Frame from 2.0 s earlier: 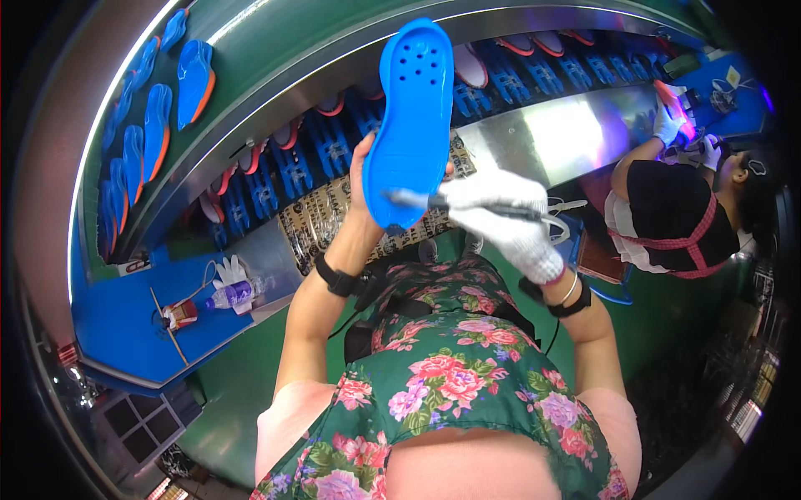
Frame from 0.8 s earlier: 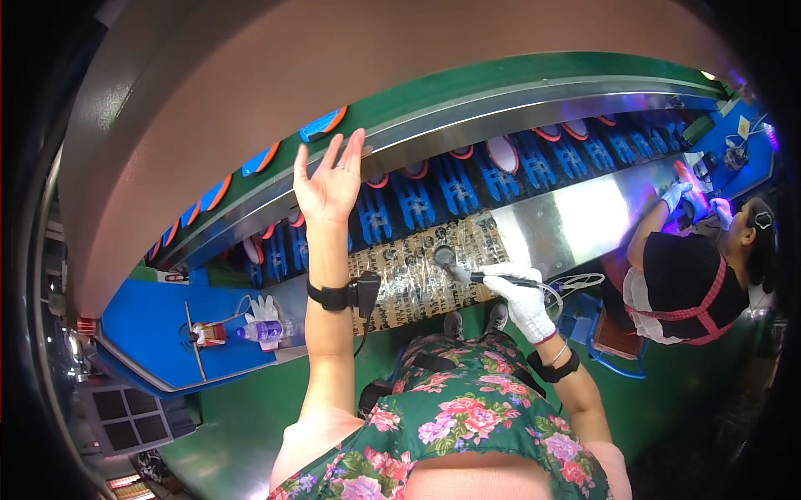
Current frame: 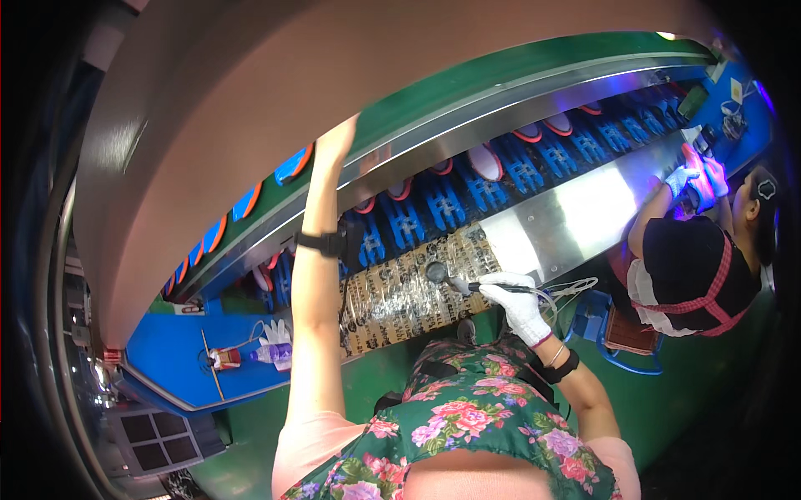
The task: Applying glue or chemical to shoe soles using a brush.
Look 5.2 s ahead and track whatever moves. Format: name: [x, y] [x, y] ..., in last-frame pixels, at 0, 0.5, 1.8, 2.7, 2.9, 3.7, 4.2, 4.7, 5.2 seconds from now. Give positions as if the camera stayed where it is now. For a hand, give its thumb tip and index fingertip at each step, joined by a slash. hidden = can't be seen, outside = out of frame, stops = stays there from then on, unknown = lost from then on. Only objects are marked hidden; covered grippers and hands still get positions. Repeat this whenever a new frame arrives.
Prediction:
glue brush with black handle: [477, 287] [496, 283] [443, 241] [437, 276] [434, 301] [437, 328] [443, 341] [445, 345] [484, 273]
blue and orange shoe sole: hidden hidden [436, 281] [429, 288] [425, 285] [411, 274] [420, 277] [444, 281] [461, 281]
left hand: [356, 101]/[334, 81] [349, 88]/[343, 93] [386, 268]/[440, 246] [377, 271]/[425, 249] [375, 273]/[421, 253] [355, 268]/[425, 255] [357, 250]/[430, 247] [403, 233]/[462, 254] [433, 261]/[464, 259]
right hand: [484, 291]/[482, 282] [504, 288]/[500, 280] [464, 288]/[461, 273] [449, 305]/[439, 296] [453, 317]/[442, 307] [445, 350]/[434, 344] [456, 360]/[448, 351] [459, 363]/[448, 360] [491, 287]/[490, 275]

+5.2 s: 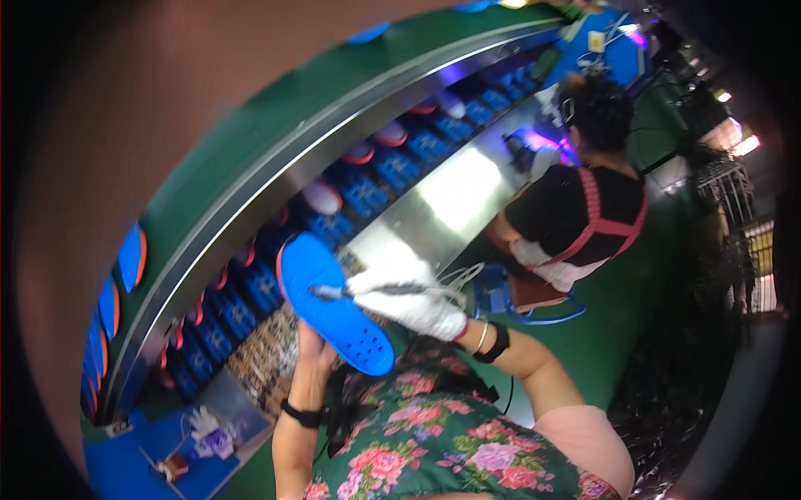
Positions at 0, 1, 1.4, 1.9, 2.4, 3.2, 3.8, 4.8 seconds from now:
glue brush with black handle: [350, 291] [333, 261] [324, 298] [318, 321] [321, 324] [339, 369] [352, 340] [353, 267]
blue and orange shoe sole: [333, 306] [337, 295] [334, 301] [300, 292] [280, 292] [290, 278] [333, 281] [330, 276]
left hand: [304, 295]/[334, 282] [314, 313]/[350, 282] [308, 317]/[345, 287] [274, 310]/[319, 270] [255, 310]/[296, 264] [252, 300]/[309, 262] [294, 282]/[346, 275] [299, 279]/[344, 266]
right hand: [363, 302]/[357, 291] [359, 291]/[343, 277] [349, 314]/[341, 302] [336, 343]/[323, 338] [344, 342]/[331, 334] [360, 373]/[352, 368] [375, 359]/[360, 355] [370, 273]/[363, 265]

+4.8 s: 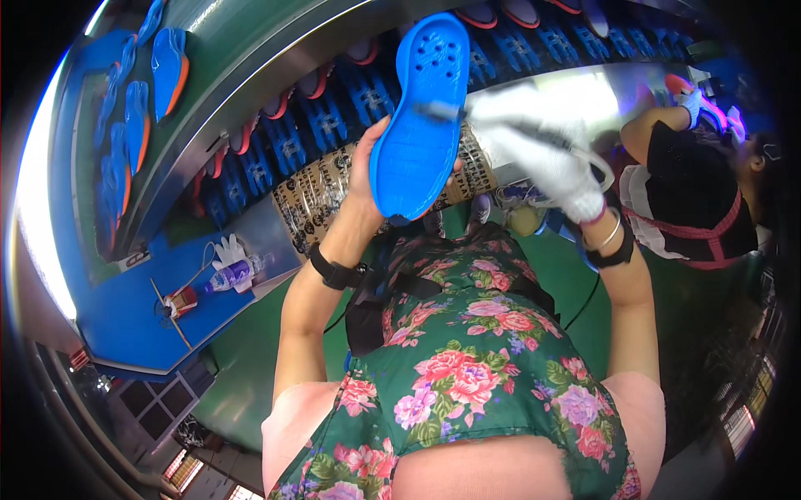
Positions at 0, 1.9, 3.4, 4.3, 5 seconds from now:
glue brush with black handle: [466, 115] [493, 176] [415, 158] [426, 203] [443, 190]
blue and orange shoe sole: [169, 71] outside [426, 157] [382, 139] [364, 126]
left hand: [381, 114]/[443, 116] outside [358, 152]/[430, 114] [316, 140]/[420, 108] [303, 122]/[392, 92]
right hand: [485, 132]/[481, 117] [505, 181]/[502, 169] [455, 188]/[436, 159] [456, 228]/[449, 210] [459, 217]/[457, 204]

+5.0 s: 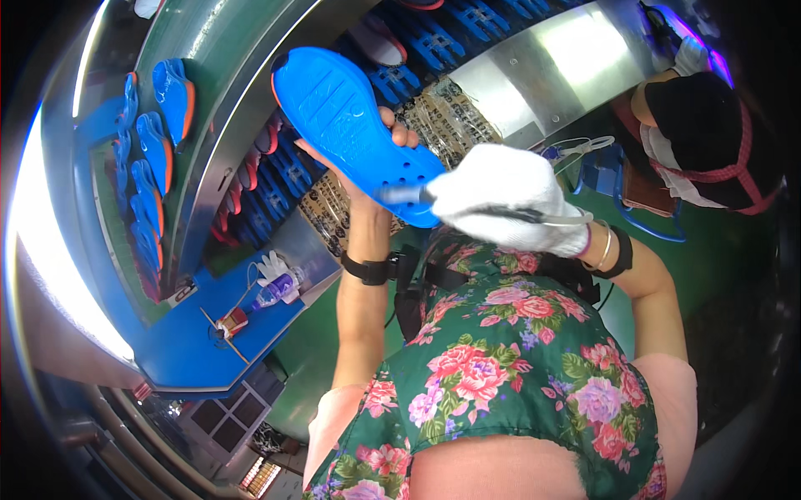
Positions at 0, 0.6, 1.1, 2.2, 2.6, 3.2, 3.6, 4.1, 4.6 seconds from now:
glue brush with black handle: [431, 195] [444, 229] [467, 49] [404, 116] [408, 140] [415, 175] [443, 180] [450, 217] [453, 242]
blue and orange shoe sole: [357, 137] [422, 131] [239, 34] [431, 126] [397, 119] [361, 98] [365, 98] [396, 103] [439, 120]
left hand: [294, 154]/[368, 102] [346, 95]/[440, 96] [216, 37]/outside [399, 155]/[449, 119] [383, 143]/[435, 98] [340, 128]/[415, 71] [326, 130]/[395, 63] [336, 131]/[421, 75] [371, 118]/[462, 102]
right hand: [454, 217]/[446, 207] [477, 251]/[462, 246] [508, 47]/[491, 29] [448, 164]/[419, 142] [455, 157]/[439, 136] [446, 195]/[433, 186] [466, 195]/[460, 184] [473, 247]/[457, 240] [482, 257]/[464, 252]

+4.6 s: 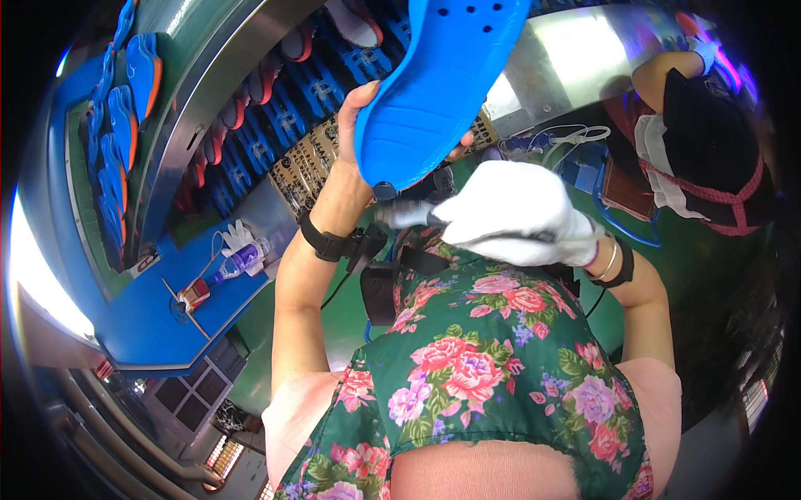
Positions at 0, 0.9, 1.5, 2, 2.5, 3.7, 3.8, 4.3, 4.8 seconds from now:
glue brush with black handle: [437, 216] [495, 9] [439, 167] [468, 154] [441, 142] [508, 108] [509, 102] [421, 109] [381, 144]
blue and orange shoe sole: [432, 87] [442, 96] [401, 66] [266, 85] hidden hidden hidden hidden hidden
blue and orange shoe sole: [144, 75] [144, 75] [144, 75] [144, 75] [144, 75] [285, 29] [347, 78] [416, 142] [412, 140]
left hand: [359, 76]/[457, 74] [389, 98]/[460, 89] [345, 81]/[426, 62] [199, 166]/[289, 48] [162, 97]/[207, 37] [319, 91]/[272, 61] [351, 82]/[345, 56] [326, 131]/[397, 85] [329, 149]/[383, 90]
right hand: [466, 235]/[449, 227] [512, 38]/[506, 19] [458, 192]/[449, 177] [499, 155]/[489, 137] [459, 141]/[450, 128] [532, 116]/[531, 99] [539, 115]/[538, 92] [455, 133]/[449, 107] [437, 162]/[420, 139]

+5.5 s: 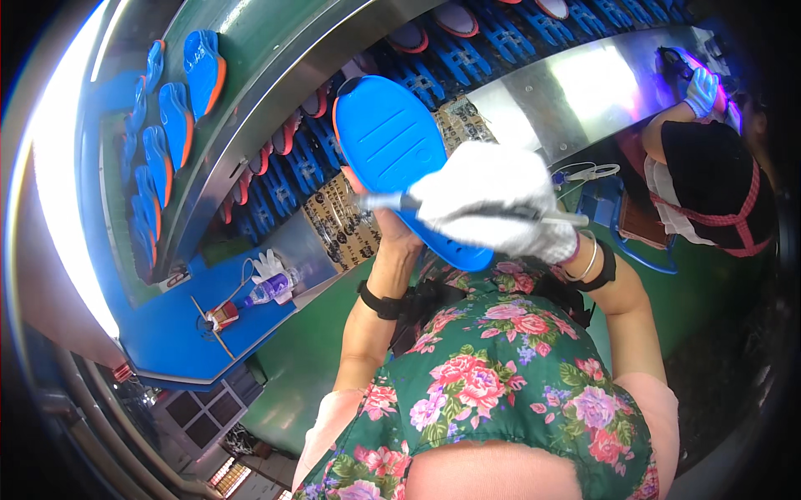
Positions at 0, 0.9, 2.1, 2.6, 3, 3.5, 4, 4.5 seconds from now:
glue brush with black handle: [411, 203] [425, 239] [441, 241] [457, 225] [460, 167] [458, 161] [418, 104] [416, 158]
blue and orange shoe sole: [407, 171] [380, 165] [423, 173] [411, 170] [433, 180] [421, 141] [427, 143] [405, 132]
left hand: [336, 174]/[389, 132] [315, 176]/[402, 139] [348, 113]/[444, 115] [368, 122]/[437, 123] [431, 176]/[447, 165] [368, 186]/[436, 145] [406, 176]/[452, 145] [384, 163]/[436, 131]
right hand: [445, 222]/[427, 206] [448, 260]/[436, 252] [468, 268]/[453, 265] [478, 229]/[471, 218] [481, 179]/[472, 167] [481, 182]/[476, 170] [453, 161]/[422, 132] [450, 185]/[433, 163]

